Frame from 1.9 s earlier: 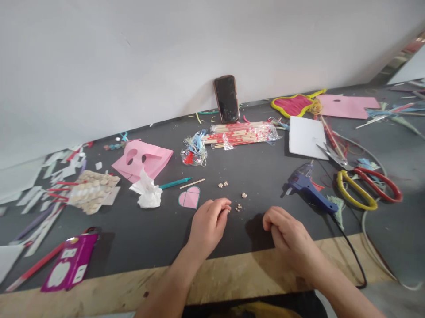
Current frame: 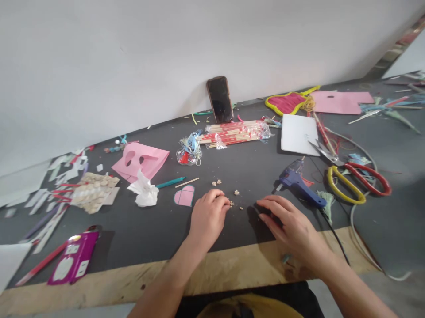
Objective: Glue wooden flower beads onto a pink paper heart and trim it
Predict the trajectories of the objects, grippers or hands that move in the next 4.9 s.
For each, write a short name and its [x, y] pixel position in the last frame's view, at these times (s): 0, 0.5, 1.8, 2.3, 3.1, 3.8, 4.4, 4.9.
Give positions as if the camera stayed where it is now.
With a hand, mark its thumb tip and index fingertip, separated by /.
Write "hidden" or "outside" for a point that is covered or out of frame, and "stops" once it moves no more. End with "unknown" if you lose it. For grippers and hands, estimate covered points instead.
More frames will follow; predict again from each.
blue hot glue gun: [297, 184] [297, 186] [260, 210] [259, 208] [259, 205] [255, 207] stops
tiny wooden bead piece: [230, 203] hidden [215, 197] stops
left hand: [226, 203]/[229, 206] [225, 198]/[225, 202] [213, 194]/[214, 199] stops
right hand: [264, 212]/[257, 204] [304, 198]/[302, 185] [259, 219]/[249, 228] [256, 216]/[250, 230] [259, 212]/[247, 219] [254, 213]/[247, 226] stops

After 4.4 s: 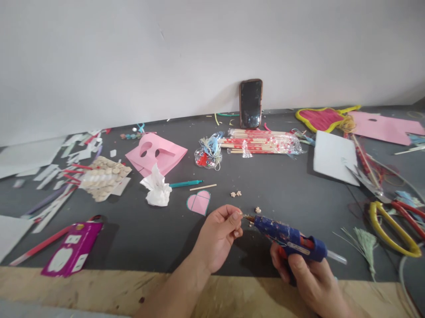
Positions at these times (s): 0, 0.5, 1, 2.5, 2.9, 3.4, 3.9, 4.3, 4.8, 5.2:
blue hot glue gun: [292, 240] [291, 241] [291, 241] [292, 239] [294, 240] [318, 244] [326, 218] [329, 222] stops
tiny wooden bead piece: [242, 215] [242, 214] [242, 215] [241, 215] [242, 215] [242, 215] [232, 207] [232, 208] [229, 208] [236, 211]
left hand: [243, 212]/[240, 216] [242, 211]/[240, 215] [243, 212]/[241, 216] [243, 211]/[241, 217] [242, 211]/[240, 216] [243, 212]/[239, 220] [233, 206]/[231, 209] [232, 206]/[231, 210] [228, 206]/[229, 210] [236, 209]/[235, 214]
right hand: [290, 249]/[278, 264] [289, 248]/[278, 264] [288, 248]/[280, 267] [286, 248]/[280, 265] [289, 249]/[280, 264] [325, 251]/[295, 243] [327, 227]/[331, 204] [274, 231]/[264, 226] [256, 221]/[255, 225] [263, 220]/[261, 225]

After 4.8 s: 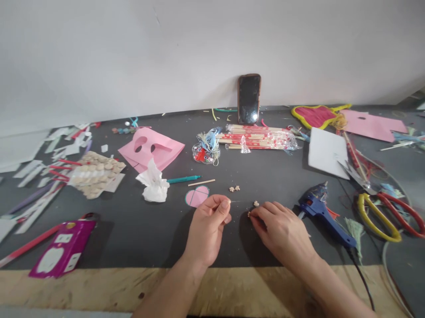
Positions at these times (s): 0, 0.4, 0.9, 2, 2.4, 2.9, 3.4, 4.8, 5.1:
tiny wooden bead piece: [230, 201] [236, 205] [237, 207] [242, 208] [242, 209] [251, 220] [253, 219] [257, 224] [257, 224]
left hand: [229, 199]/[229, 203] [236, 202]/[235, 207] [238, 203]/[236, 208] [242, 206]/[240, 211] [243, 207]/[241, 212] [254, 217]/[250, 223] [255, 216]/[251, 224] [258, 221]/[254, 229] [258, 222]/[254, 230]
right hand: [254, 213]/[253, 218] [261, 213]/[259, 217] [256, 214]/[255, 218] [271, 224]/[262, 223] [260, 221]/[256, 223] [264, 222]/[258, 222] [264, 222]/[257, 222] stops

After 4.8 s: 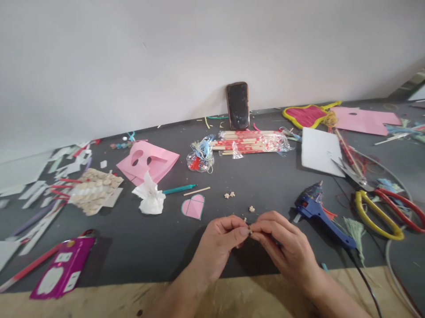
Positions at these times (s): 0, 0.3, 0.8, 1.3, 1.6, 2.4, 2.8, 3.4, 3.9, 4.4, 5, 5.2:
tiny wooden bead piece: [249, 231] [249, 231] [250, 233] [250, 233] [249, 233] [250, 233] [250, 231] [251, 234] [249, 234] [236, 223] [208, 205] [236, 242]
tiny wooden bead piece: [251, 231] [251, 232] [252, 234] [251, 234] [251, 234] [252, 233] [252, 231] [253, 235] [251, 235] [237, 223] hidden hidden
left hand: [250, 228]/[247, 236] [250, 228]/[247, 237] [251, 231]/[251, 238] [250, 232]/[252, 239] [251, 232]/[250, 241] [251, 231]/[252, 238] [250, 229]/[251, 238] [251, 233]/[251, 243] [251, 233]/[250, 242] [234, 222]/[235, 226] [209, 208]/[210, 205] [232, 246]/[232, 239]
right hand: [256, 231]/[251, 231] [256, 231]/[250, 232] [256, 231]/[251, 232] [256, 231]/[251, 233] [256, 232]/[251, 234] [257, 230]/[251, 234] [256, 231]/[251, 232] [256, 232]/[252, 238] [254, 231]/[252, 240] [275, 229]/[266, 232] [331, 273]/[336, 288] [296, 265]/[296, 230]

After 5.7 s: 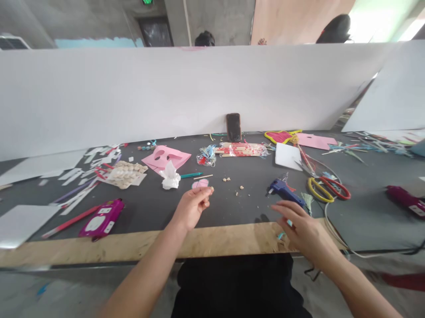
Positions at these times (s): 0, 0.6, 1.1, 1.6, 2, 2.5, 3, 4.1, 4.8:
wooden flower bead: [241, 187] [240, 186] [229, 178] stops
tiny wooden bead piece: [212, 188] [214, 177] [213, 177] [213, 177] [213, 176] [212, 177] [211, 178] [216, 174] [224, 181]
left hand: [212, 188]/[213, 190] [213, 177]/[214, 179] [213, 176]/[214, 178] [213, 176]/[214, 179] [213, 176]/[213, 178] [211, 177]/[211, 178] [210, 179]/[211, 180] [216, 174]/[217, 175] [224, 180]/[225, 182]
right hand: [278, 214]/[269, 208] [241, 185]/[240, 185] [230, 180]/[231, 175] [229, 178]/[229, 177] [246, 176]/[236, 172] [250, 189]/[243, 178] [267, 211]/[259, 212] [232, 177]/[230, 178] [235, 180]/[230, 176]

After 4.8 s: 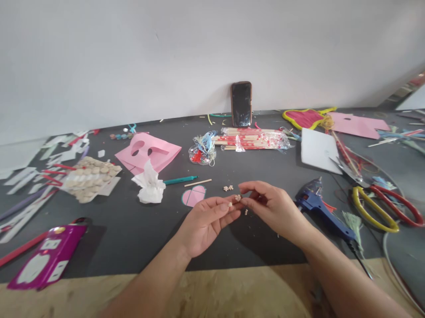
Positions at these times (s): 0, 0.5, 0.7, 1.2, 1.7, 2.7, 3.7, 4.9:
wooden flower bead: [238, 198] [237, 198] [236, 202] [234, 203] [230, 201] stops
left hand: [231, 205]/[231, 208] [230, 204]/[229, 207] [232, 205]/[234, 206] [232, 204]/[235, 204] [228, 200]/[232, 201] [230, 200]/[233, 201] [228, 198]/[230, 201] [212, 188]/[214, 186]
right hand: [247, 198]/[239, 189] [247, 198]/[241, 200] [247, 202]/[242, 205] [250, 197]/[247, 201] [254, 190]/[251, 188] [243, 203]/[238, 206] [264, 183]/[263, 185] [239, 190]/[231, 184]

